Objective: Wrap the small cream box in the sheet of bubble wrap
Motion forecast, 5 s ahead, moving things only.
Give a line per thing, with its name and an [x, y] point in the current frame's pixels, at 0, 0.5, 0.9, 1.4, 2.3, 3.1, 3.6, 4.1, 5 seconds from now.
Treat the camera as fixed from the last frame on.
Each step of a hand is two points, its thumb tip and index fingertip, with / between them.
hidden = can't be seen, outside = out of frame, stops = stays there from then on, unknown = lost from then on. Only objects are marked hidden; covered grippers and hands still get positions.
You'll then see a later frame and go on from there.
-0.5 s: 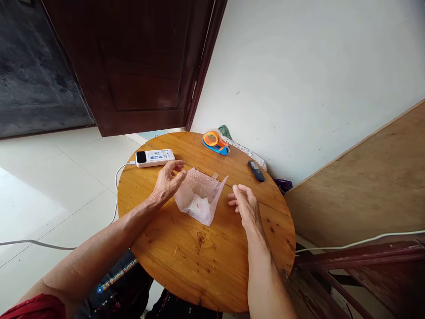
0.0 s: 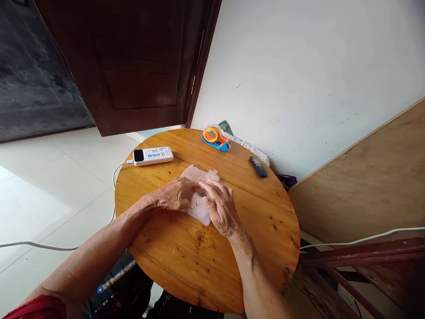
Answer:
pink bubble wrap sheet: [199, 191] [204, 209] [196, 213] [196, 211] [194, 210] [193, 212] [193, 209] [193, 209] [192, 205]
small cream box: [196, 207] [196, 207] [196, 207] [226, 209] [254, 220] [254, 220] [251, 218] [204, 206] [199, 206]
left hand: [184, 202]/[201, 188] [177, 210]/[190, 203] [180, 235]/[184, 229] [196, 239]/[200, 194] [191, 221]/[193, 188] [214, 280]/[218, 236] [215, 292]/[217, 240] [186, 269]/[190, 238] [175, 248]/[186, 237]
right hand: [207, 195]/[200, 185] [218, 208]/[217, 207] [219, 204]/[217, 204] [228, 216]/[229, 204] [208, 199]/[210, 186] [215, 196]/[211, 184] [248, 218]/[255, 206] [200, 214]/[202, 196] [200, 214]/[202, 195]

